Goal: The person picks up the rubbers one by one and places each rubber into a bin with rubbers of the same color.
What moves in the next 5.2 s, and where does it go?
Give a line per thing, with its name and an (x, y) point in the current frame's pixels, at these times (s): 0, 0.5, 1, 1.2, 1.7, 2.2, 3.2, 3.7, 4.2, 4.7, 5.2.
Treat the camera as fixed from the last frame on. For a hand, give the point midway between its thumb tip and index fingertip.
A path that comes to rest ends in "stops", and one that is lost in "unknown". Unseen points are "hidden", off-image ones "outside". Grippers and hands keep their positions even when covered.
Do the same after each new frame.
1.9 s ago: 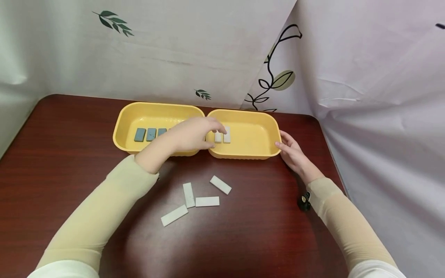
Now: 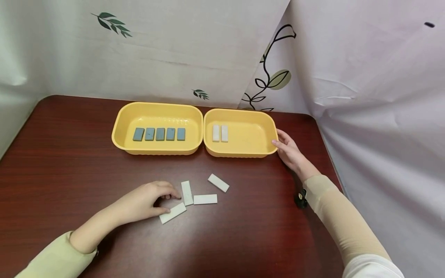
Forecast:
white rectangular eraser: (173, 213) (174, 212) (174, 211) (174, 213) (174, 214) (175, 215) (193, 192) (202, 174) (215, 157) (224, 150) (227, 138)
left hand: (170, 208) (172, 215) (172, 216) (171, 217) (172, 218) (173, 218) (189, 191) (198, 170) (211, 152) (220, 144) (222, 132)

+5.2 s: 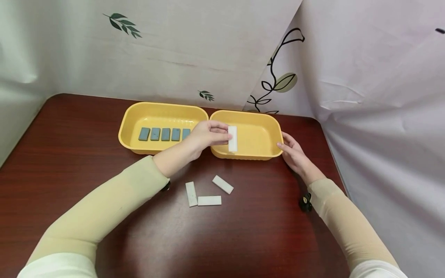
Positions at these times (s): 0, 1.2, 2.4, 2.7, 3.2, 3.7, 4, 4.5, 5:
white rectangular eraser: (233, 139) (243, 130) (241, 133) stops
left hand: (228, 133) (240, 124) (238, 124) (237, 125) (237, 124) stops

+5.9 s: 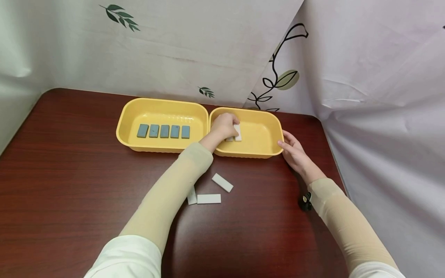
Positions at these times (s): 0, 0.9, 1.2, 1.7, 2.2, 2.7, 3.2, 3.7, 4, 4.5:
left hand: (236, 128) (238, 131) (239, 132) (238, 132) (238, 131) (242, 122) (238, 118) (223, 129) (213, 138) (200, 161)

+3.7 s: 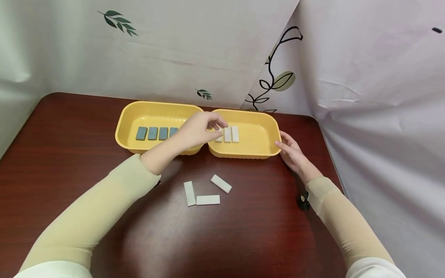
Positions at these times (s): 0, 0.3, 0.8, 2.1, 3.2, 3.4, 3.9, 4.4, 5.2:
left hand: (220, 130) (211, 140) (198, 162) (185, 188) (186, 192) (186, 192) (186, 190) (184, 189) (188, 183)

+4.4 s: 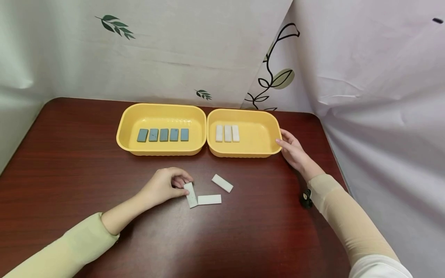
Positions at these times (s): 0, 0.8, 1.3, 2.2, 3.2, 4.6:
white rectangular eraser: (191, 195) (193, 190) (198, 182) (213, 159) (231, 137) (243, 127)
left hand: (185, 189) (188, 183) (195, 175) (210, 150) (228, 126) (238, 118)

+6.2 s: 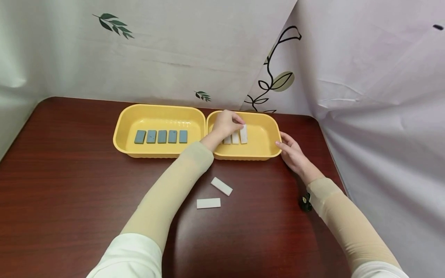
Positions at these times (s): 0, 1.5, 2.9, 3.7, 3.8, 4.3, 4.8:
left hand: (241, 124) (240, 126) (242, 133) (243, 134) (242, 134) (243, 132) (245, 125)

